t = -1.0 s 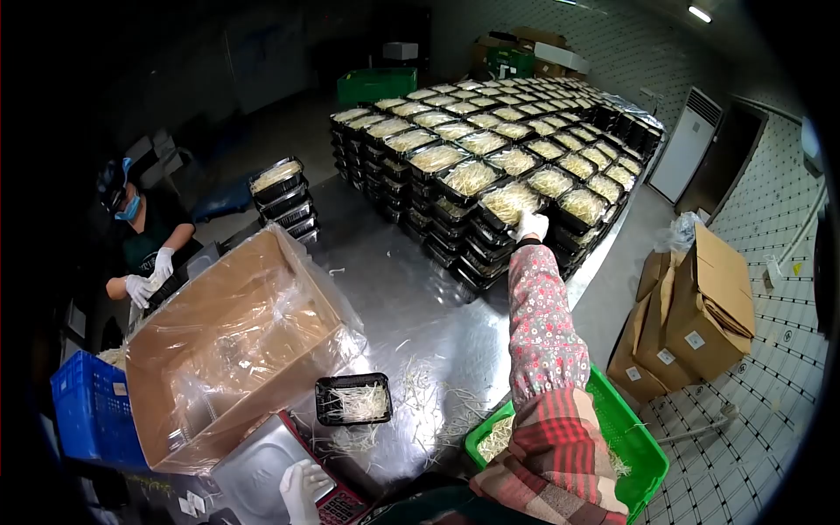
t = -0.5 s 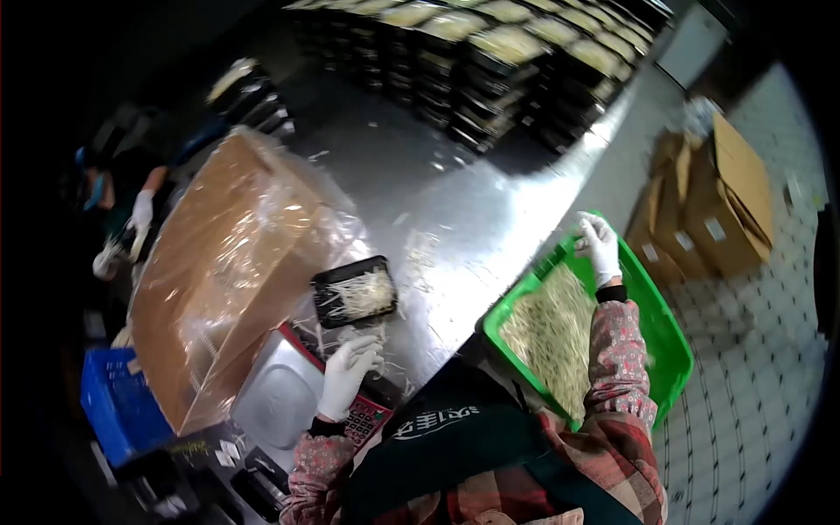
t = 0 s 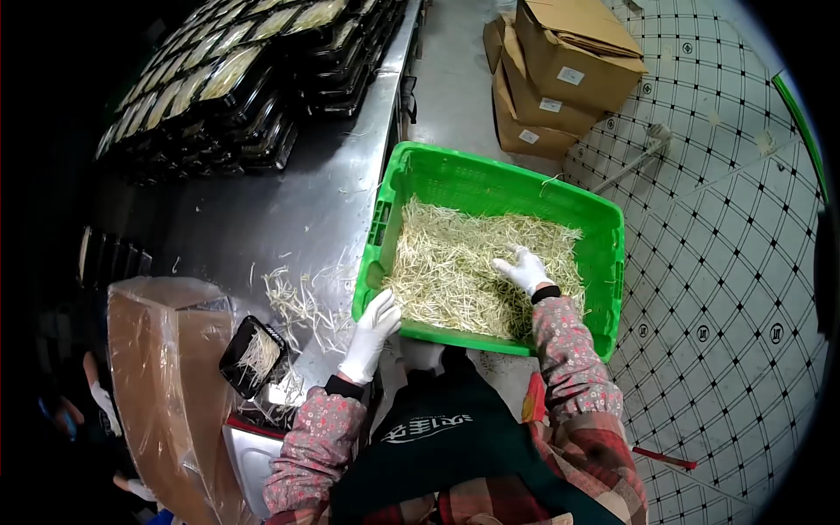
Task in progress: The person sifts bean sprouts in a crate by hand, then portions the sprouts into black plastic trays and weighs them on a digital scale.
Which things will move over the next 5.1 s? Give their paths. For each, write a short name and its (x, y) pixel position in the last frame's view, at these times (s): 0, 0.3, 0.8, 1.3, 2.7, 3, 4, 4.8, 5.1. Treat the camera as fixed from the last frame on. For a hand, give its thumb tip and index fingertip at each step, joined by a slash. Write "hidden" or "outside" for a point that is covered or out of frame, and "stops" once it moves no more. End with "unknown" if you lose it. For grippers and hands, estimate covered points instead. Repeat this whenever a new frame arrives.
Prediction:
handful of bean sprouts: hidden hidden hidden hidden hidden hidden (456, 283) (473, 259) (480, 271)
left hand: (396, 312)/(391, 292) (425, 272)/(416, 278) (434, 266)/(428, 272) (411, 261)/(418, 267) (446, 281)/(430, 263) (455, 326)/(463, 310) (431, 310)/(425, 271) (456, 310)/(474, 266) (451, 309)/(471, 259)
right hand: (494, 262)/(510, 245) (451, 228)/(469, 224) (433, 227)/(444, 231) (430, 235)/(431, 246) (454, 256)/(452, 234) (505, 308)/(491, 289) (492, 289)/(480, 268) (493, 276)/(485, 240) (497, 309)/(491, 248)

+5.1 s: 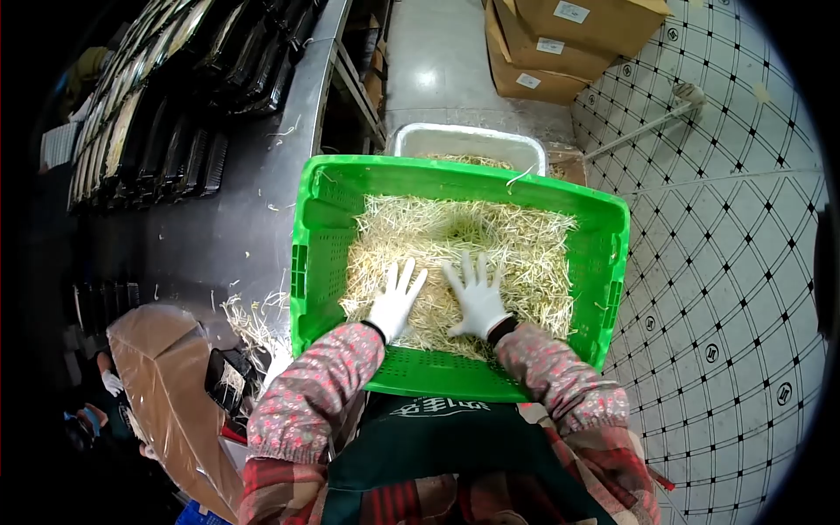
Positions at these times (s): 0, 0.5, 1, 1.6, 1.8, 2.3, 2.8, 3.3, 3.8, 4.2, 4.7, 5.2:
black plastic tray for sprouts: (228, 379) (228, 379) (228, 379) (228, 379) (228, 379) (228, 379) (217, 396) (240, 491) (252, 496) stops
handful of bean sprouts: (436, 286) (444, 277) (441, 271) (422, 287) (428, 263) (431, 260) (287, 356) (234, 500) (248, 500) (246, 488) stops
left hand: (406, 326)/(425, 271) (420, 289)/(411, 269) (403, 319)/(409, 272) (410, 293)/(407, 292) (350, 317)/(355, 297) (222, 413)/(226, 416) (219, 415)/(220, 424) (241, 498)/(227, 496) (252, 495)/(235, 493) (253, 490)/(237, 488) (249, 509)/(235, 508) (268, 513)/(237, 515)
right hand: (454, 333)/(447, 261) (480, 273)/(469, 249) (474, 280)/(478, 241) (435, 317)/(434, 261) (449, 279)/(450, 230) (448, 288)/(449, 242) (326, 367)/(275, 317) (242, 491)/(220, 487) (266, 502)/(241, 491) (241, 468)/(231, 462) (205, 460)/(196, 446) (237, 442)/(196, 428)

